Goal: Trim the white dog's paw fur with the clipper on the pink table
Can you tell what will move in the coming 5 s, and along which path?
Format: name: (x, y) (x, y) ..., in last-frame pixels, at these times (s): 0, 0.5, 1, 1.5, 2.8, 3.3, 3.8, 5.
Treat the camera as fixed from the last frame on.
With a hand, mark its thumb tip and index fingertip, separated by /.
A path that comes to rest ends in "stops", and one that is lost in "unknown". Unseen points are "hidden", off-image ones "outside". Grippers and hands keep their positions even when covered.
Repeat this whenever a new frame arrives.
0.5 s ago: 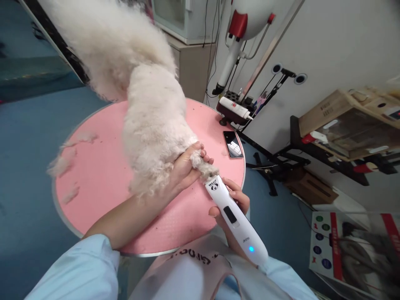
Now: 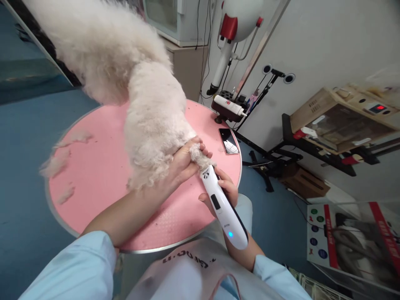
white electric clipper: (223, 207) (217, 216) (237, 230) (236, 210) (218, 229) (212, 221) hidden (246, 216)
white dog with fluffy head: (147, 96) (145, 99) (146, 100) (145, 96) (141, 98) (141, 100) (139, 100) (137, 100)
left hand: (201, 137)/(201, 142) (200, 133)/(200, 142) (194, 134)/(212, 148) (198, 136)/(207, 146) (196, 135)/(203, 147) (195, 136)/(203, 147) (195, 136)/(203, 146) (194, 130)/(198, 141)
right hand: (200, 199)/(220, 185) (197, 201)/(212, 192) (209, 212)/(221, 198) (214, 202)/(230, 186) (196, 213)/(220, 199) (194, 204)/(218, 199) unknown

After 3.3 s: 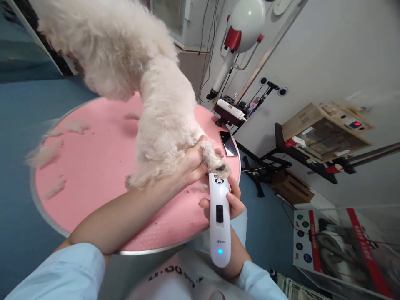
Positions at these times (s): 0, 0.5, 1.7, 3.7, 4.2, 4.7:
white electric clipper: (219, 219) hidden (255, 213) (203, 219) (202, 227) (202, 218)
left hand: (203, 135)/(212, 145) (203, 134)/(211, 144) (202, 129)/(206, 140) stops

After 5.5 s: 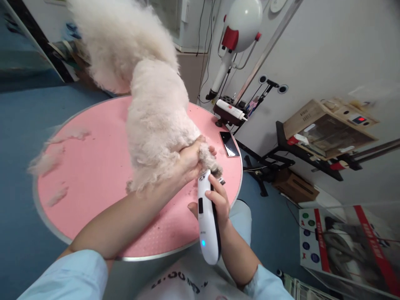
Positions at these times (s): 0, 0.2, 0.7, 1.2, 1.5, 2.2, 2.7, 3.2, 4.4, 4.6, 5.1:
white electric clipper: (208, 218) (225, 225) (237, 222) (233, 204) (250, 203) (238, 184) (247, 202) (242, 197) (210, 187) (218, 192) (214, 195)
white dog with fluffy head: (152, 97) (153, 97) (152, 97) (150, 99) (150, 96) (149, 92) (151, 94) (153, 95) (146, 108) (147, 106) (146, 102)
left hand: (204, 135)/(206, 145) (205, 137)/(207, 146) (208, 139)/(208, 146) (208, 141)/(206, 146) (207, 143)/(205, 142) (208, 147)/(205, 144) (208, 150)/(208, 149) (208, 148)/(207, 146) (154, 154)/(159, 163) (154, 154)/(159, 168) (153, 157)/(160, 169)
right hand: (193, 210)/(209, 198) (201, 207)/(223, 197) (210, 202)/(228, 191) (215, 207)/(225, 190) (230, 201)/(242, 188) (236, 184)/(232, 174) (232, 191)/(239, 185) (225, 187)/(236, 180) (208, 186)/(202, 179) (213, 191)/(208, 183) (211, 196)/(206, 188)

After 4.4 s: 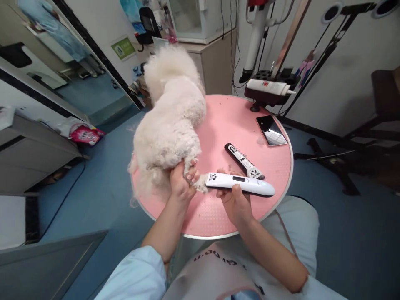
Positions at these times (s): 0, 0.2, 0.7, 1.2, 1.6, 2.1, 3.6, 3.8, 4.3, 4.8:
white electric clipper: (239, 183) (250, 190) (245, 192) (240, 192) (246, 202) (251, 219) (236, 209) (249, 195) (236, 191) (237, 194)
white dog with fluffy head: (170, 118) (171, 116) (170, 113) (165, 110) (164, 110) (166, 112) (168, 109) stops
left hand: (184, 155)/(188, 162) (184, 155)/(188, 166) (185, 157)/(189, 167) (188, 152)/(191, 164) (190, 153)/(192, 160) (193, 154)/(195, 160) (195, 156)/(197, 161) (189, 156)/(191, 160) (185, 155)/(189, 165) (181, 156)/(181, 164)
right hand: (234, 183)/(231, 175) (242, 188)/(239, 179) (239, 193)/(236, 184) (228, 190)/(230, 181) (232, 201)/(236, 189) (228, 217)/(238, 201) (220, 206)/(231, 188) (238, 191)/(236, 183) (231, 191)/(226, 181) (235, 189)/(227, 184)

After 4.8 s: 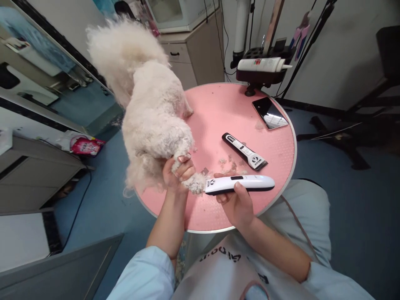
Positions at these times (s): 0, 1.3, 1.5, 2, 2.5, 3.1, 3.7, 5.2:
white electric clipper: (239, 184) (242, 190) (238, 187) (231, 180) (229, 180) (234, 176) (236, 183) (240, 210)
white dog with fluffy head: (150, 103) (152, 103) (152, 103) (151, 103) (151, 103) (153, 104) (154, 102) (157, 109)
left hand: (176, 152)/(177, 161) (176, 152)/(178, 162) (177, 151)/(180, 163) (175, 158)/(177, 163) (174, 159)/(175, 164) (178, 156)/(179, 163) (178, 152)/(181, 162) (191, 153)/(192, 156)
right hand: (236, 180)/(228, 175) (235, 193)/(231, 180) (231, 190)/(227, 177) (230, 171)/(222, 175) (228, 170)/(221, 175) (233, 173)/(225, 167) (230, 184)/(225, 173) (214, 206)/(230, 189)

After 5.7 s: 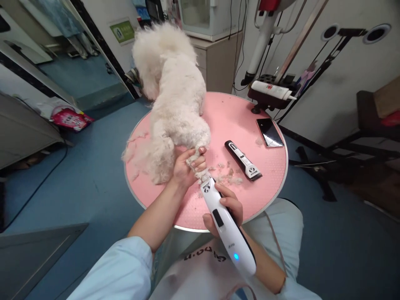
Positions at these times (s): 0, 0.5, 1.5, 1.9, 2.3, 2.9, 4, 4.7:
white electric clipper: (227, 226) (216, 208) (255, 214) (252, 210) (234, 209) (243, 209) (260, 217) (243, 217)
white dog with fluffy head: (175, 100) (175, 98) (177, 93) (173, 94) (169, 90) (171, 90) (175, 87) (174, 84)
left hand: (196, 149)/(199, 151) (203, 147)/(208, 148) (232, 128)/(229, 129) (229, 128)/(225, 129) (227, 129)/(223, 129) (234, 132)/(233, 132) (230, 134)/(228, 132) (224, 126)/(225, 125)
right hand: (201, 213)/(219, 199) (207, 204)/(206, 192) (231, 206)/(250, 186) (230, 206)/(252, 186) (213, 196)/(236, 185) (228, 191)/(233, 185) (240, 208)/(259, 192) (227, 201)/(243, 203)

